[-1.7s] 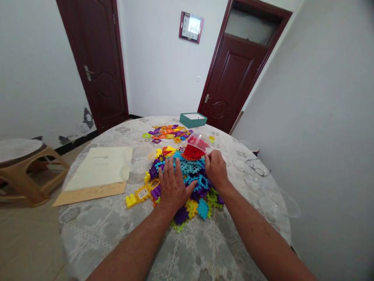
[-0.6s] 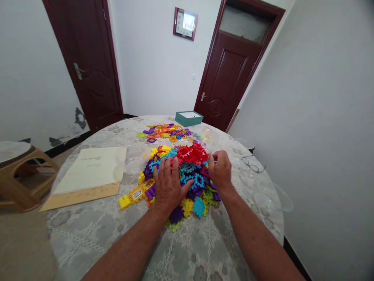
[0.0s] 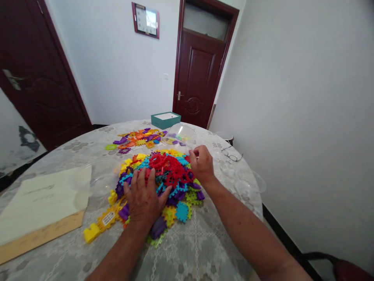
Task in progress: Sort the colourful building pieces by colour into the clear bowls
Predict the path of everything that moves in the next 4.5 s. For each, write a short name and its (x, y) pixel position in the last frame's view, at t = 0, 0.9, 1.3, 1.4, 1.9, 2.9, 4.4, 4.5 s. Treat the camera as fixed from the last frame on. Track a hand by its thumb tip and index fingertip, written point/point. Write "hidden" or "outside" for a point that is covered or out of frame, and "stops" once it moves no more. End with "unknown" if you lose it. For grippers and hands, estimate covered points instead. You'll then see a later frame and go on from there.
clear plastic bowl: (183, 140) (213, 134) (216, 135) (217, 136) (222, 138) stops
right hand: (192, 151)/(195, 155) (219, 134)/(220, 133) unknown

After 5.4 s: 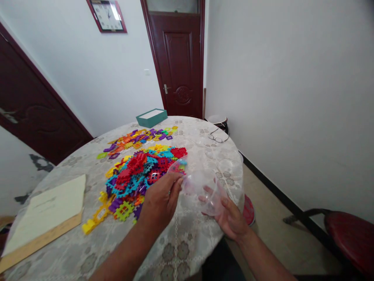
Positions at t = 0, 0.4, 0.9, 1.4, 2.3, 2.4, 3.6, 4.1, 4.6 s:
large clear plastic bowl: (188, 173) (187, 136) (193, 142) (197, 144) (197, 144) (197, 144) hidden hidden hidden
small clear plastic bowl: (209, 197) (214, 200) (213, 200) (208, 188) (200, 166) (200, 163) hidden hidden hidden
large heap of colourful building pieces: (139, 180) (139, 180) (139, 180) (139, 180) (139, 180) (139, 180) (147, 177) (147, 176) (140, 178)
left hand: (181, 182)/(184, 180) (189, 147)/(190, 146) (192, 151)/(192, 151) (199, 171)/(196, 178) (186, 166)/(185, 171) (187, 162)/(186, 168) (175, 194)/(178, 184) (159, 194)/(155, 180) (137, 182)/(136, 172)
right hand: (223, 197)/(216, 181) (228, 201)/(215, 182) (226, 202)/(212, 182) (221, 182)/(211, 175) (213, 179)/(205, 182) (208, 184)/(202, 185) (188, 188)/(184, 186) (170, 190)/(167, 176) (160, 175)/(160, 161)

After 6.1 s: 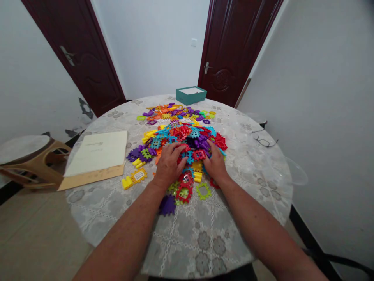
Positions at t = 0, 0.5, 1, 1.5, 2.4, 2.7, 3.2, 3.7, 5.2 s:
bunch of red building pieces: hidden hidden hidden hidden (181, 163) (181, 163) (184, 163) (188, 163) (192, 159)
left hand: (186, 158)/(187, 148) (190, 181)/(191, 161) (185, 197)/(183, 171) (189, 154)/(182, 138) (167, 146)/(168, 145) (165, 149)/(165, 145) (175, 156)/(176, 150) (179, 163)/(180, 162) (184, 158)/(181, 156)
right hand: (204, 153)/(206, 140) (207, 150)/(206, 141) (192, 166)/(187, 154) (206, 155)/(201, 145) (204, 156)/(199, 149) (188, 170)/(187, 156) (198, 161)/(197, 153) (203, 158)/(200, 156) (203, 156)/(198, 153)

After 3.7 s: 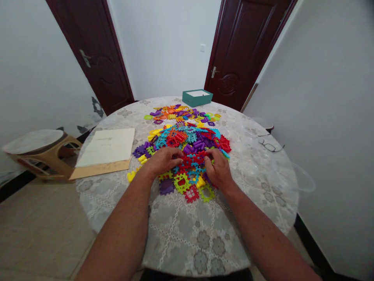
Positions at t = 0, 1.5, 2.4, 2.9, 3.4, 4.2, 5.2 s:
bunch of red building pieces: (192, 162) (195, 158) (195, 156) (206, 154) (199, 154) (256, 160) (250, 165)
left hand: (183, 161)/(184, 160) (187, 156)/(185, 154) (190, 149)/(188, 150) (186, 147)/(184, 145) (196, 154)/(198, 150) (168, 139)/(170, 137) (181, 165)/(187, 159)
right hand: (206, 158)/(204, 155) (207, 156)/(202, 153) (203, 157)/(200, 151) (210, 153)/(208, 148) (205, 155)/(204, 148) (258, 161)/(256, 154) (190, 196)/(191, 191)

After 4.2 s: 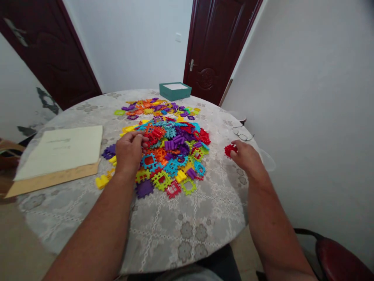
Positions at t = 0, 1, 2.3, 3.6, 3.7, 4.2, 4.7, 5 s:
bunch of red square frame pieces: (173, 189) (172, 187) (203, 153) (188, 165) (188, 166) (208, 151) (202, 154) (198, 156)
left hand: (143, 136)/(145, 134) (160, 163)/(166, 156) (176, 155)/(167, 159) (160, 166)/(163, 154) (158, 161)/(159, 155) (161, 181)/(158, 171) (166, 168)/(169, 157) (166, 169)/(165, 163)
right hand: (233, 151)/(231, 144) (171, 193)/(172, 187) (206, 152)/(205, 154) (191, 164)/(189, 166) (191, 165)/(189, 166) (211, 150)/(209, 151) (205, 154)/(201, 151) (201, 156)/(198, 153)

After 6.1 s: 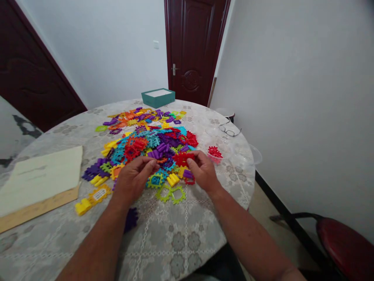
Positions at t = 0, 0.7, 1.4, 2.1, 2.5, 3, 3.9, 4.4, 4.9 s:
bunch of red square frame pieces: (183, 159) (212, 152) stops
small red building pieces: (189, 179) (189, 179) (190, 177) (190, 176) (191, 174) (183, 172) (175, 173) (181, 165) (181, 165)
left hand: (155, 162)/(156, 164) (135, 169)/(130, 164) (141, 166)/(138, 170) (136, 165)/(135, 163) (129, 164)/(129, 159) (138, 163)/(143, 160) (159, 167)/(160, 175) (138, 172)/(135, 165) (142, 163)/(141, 164)
right hand: (189, 160)/(187, 157) (213, 151)/(213, 147) (184, 176)/(179, 167) (189, 176)/(191, 176) (190, 173)/(192, 177) (183, 167)/(183, 172) (178, 173)/(178, 165) (182, 167)/(181, 162) (182, 163)/(182, 160)

